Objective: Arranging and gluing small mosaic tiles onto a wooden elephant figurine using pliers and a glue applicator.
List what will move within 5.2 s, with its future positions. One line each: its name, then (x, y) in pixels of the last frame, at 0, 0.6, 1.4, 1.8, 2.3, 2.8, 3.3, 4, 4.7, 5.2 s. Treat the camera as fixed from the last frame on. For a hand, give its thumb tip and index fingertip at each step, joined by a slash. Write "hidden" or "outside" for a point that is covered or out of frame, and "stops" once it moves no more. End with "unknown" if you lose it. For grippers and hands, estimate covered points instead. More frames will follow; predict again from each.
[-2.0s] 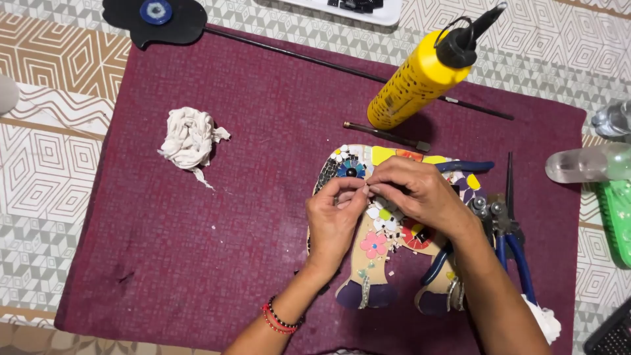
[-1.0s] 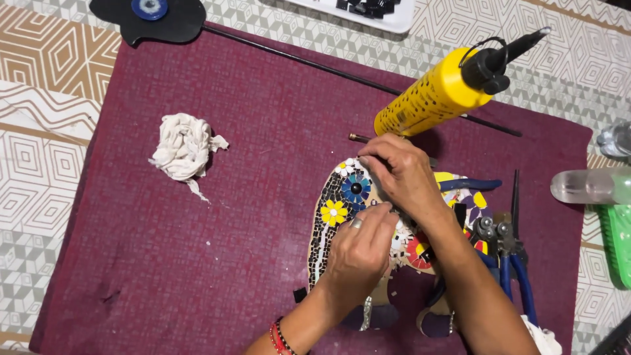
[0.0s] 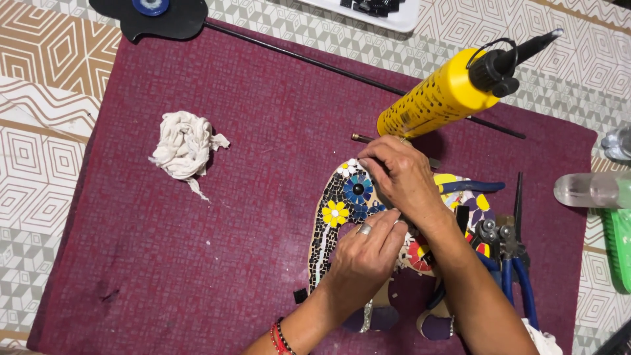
left hand: (392, 227)/(402, 223) (390, 227)/(402, 227) (396, 230)/(403, 231) (393, 232)/(404, 231) (396, 230)/(403, 235) stops
right hand: (361, 159)/(361, 158) (359, 160)/(360, 158) (360, 161)/(361, 158) (361, 164)/(360, 158) (359, 160)/(363, 159) (358, 162)/(360, 160) (375, 159)/(361, 154) (369, 166)/(362, 145) (361, 165)/(360, 159) (359, 167)/(360, 160)

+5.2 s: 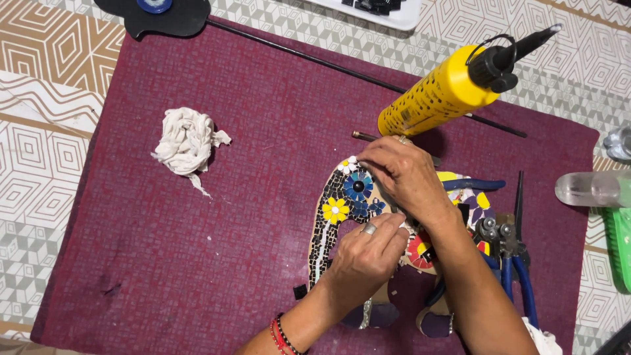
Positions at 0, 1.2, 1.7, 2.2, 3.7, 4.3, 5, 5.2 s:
left hand: (394, 226)/(399, 235) (396, 228)/(401, 235) (396, 229)/(401, 237) (394, 227)/(400, 238) (369, 228)/(380, 187) (382, 222)/(359, 168) (384, 221)/(376, 186) (384, 227)/(384, 192)
right hand: (360, 165)/(360, 158) (360, 158)/(362, 153) (359, 159)/(361, 154) (370, 158)/(368, 148) (398, 228)/(394, 222) (397, 220)/(391, 206) (396, 221)/(390, 217) (395, 224)/(391, 220)

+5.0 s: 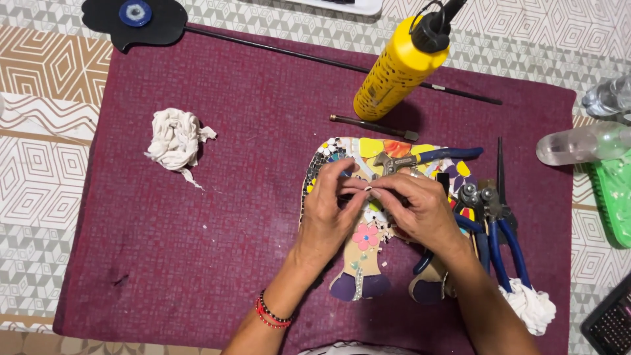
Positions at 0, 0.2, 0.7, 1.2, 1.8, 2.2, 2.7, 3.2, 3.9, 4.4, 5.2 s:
tiny black mosaic tile: (368, 188) (368, 190) (371, 192) (371, 189) (365, 180) (341, 138) (337, 141) (336, 141) (336, 141) (340, 143) (335, 139)
left hand: (363, 191)/(350, 157) (365, 197)/(359, 162) (374, 194)/(375, 183) (368, 192)/(374, 181) (355, 185)/(357, 172) (354, 200)/(367, 192) (351, 200)/(365, 191) (348, 205)/(366, 193) (347, 206)/(366, 195) (351, 214)/(366, 196) (355, 202)/(369, 195)
right hand: (373, 189)/(367, 186) (372, 192)/(369, 189) (375, 196)/(366, 195) (374, 191)/(367, 192) (371, 177)/(366, 178) (344, 140)/(344, 138) (338, 142)/(340, 141) (338, 142)/(340, 140) (337, 143)/(338, 139) (347, 148)/(342, 144) (354, 145)/(335, 138)

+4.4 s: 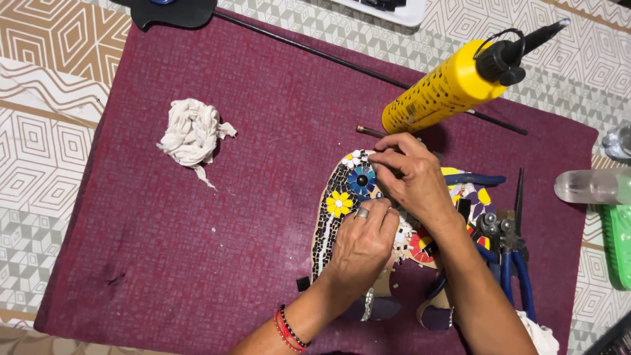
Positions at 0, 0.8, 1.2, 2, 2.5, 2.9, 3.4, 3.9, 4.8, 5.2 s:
blue and yellow handled tile nippers: (452, 179) (452, 179) (452, 179) (452, 179) (452, 179) (452, 179) (452, 179) (449, 198) (446, 206) (439, 206)
left hand: (370, 233)/(390, 217) (378, 222)/(395, 217) (378, 223)/(395, 219) (379, 217)/(397, 197) (384, 219)/(404, 194) (392, 218)/(403, 197) (392, 219)/(399, 203) (396, 221)/(406, 211) (387, 204)/(368, 189) (391, 207)/(371, 186)
right hand: (373, 163)/(368, 158) (381, 162)/(362, 152) (390, 157)/(377, 146) (422, 228)/(417, 226) (407, 212)/(405, 216) (405, 213)/(404, 213) (412, 214)/(406, 214) (426, 219)/(432, 196) (458, 234)/(464, 188) (452, 233)/(454, 186)

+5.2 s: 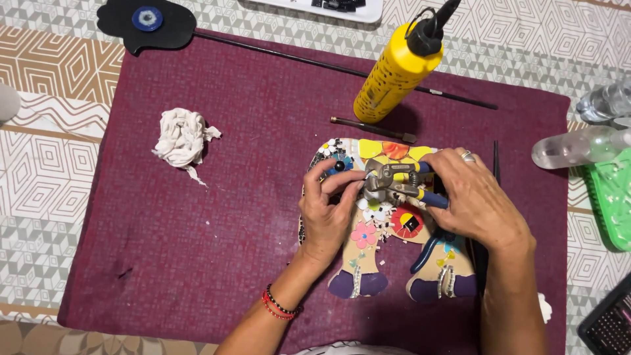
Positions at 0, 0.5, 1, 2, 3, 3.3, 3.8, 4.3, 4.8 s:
blue and yellow handled tile nippers: (410, 180) (411, 184) (405, 185) (427, 170) (430, 161) stops
small black mosaic tile fragment: (366, 177) (365, 177) (357, 174) hidden hidden (353, 194) (370, 176) (362, 174) (362, 174)
left hand: (359, 182)/(336, 164) (356, 182)/(336, 159) (353, 178)/(359, 163) (361, 181)/(372, 180) (352, 177)/(356, 177) (340, 171)/(350, 177) (347, 174)/(347, 175) (361, 179)/(361, 169) (364, 184)/(367, 178)
right hand: (428, 206)/(424, 161) (425, 205)/(425, 175) (414, 203)/(425, 178) (419, 206)/(440, 158) (371, 199)/(370, 195) (364, 200)/(360, 196) (374, 177)/(370, 174) (365, 173)/(363, 169) (367, 175)/(360, 169)

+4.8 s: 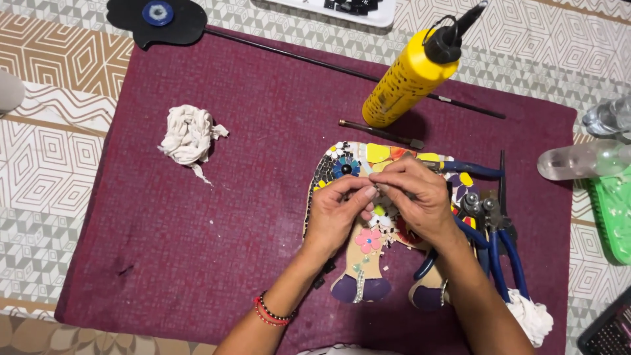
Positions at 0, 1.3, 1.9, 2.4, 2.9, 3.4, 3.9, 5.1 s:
small black mosaic tile fragment: (373, 180) (376, 187) (348, 148) (346, 150) (347, 151) (351, 148) (354, 147) (348, 150)
left hand: (373, 191)/(376, 184) (368, 183)/(377, 186) (367, 192)/(366, 190) (368, 195)/(367, 194) stops
right hand: (378, 181)/(371, 176) (381, 186)/(375, 184) (351, 149)/(349, 148) (349, 150)/(348, 150) (349, 152)/(348, 151) (355, 149)/(350, 147) (358, 148)/(354, 143) (353, 152)/(349, 149)

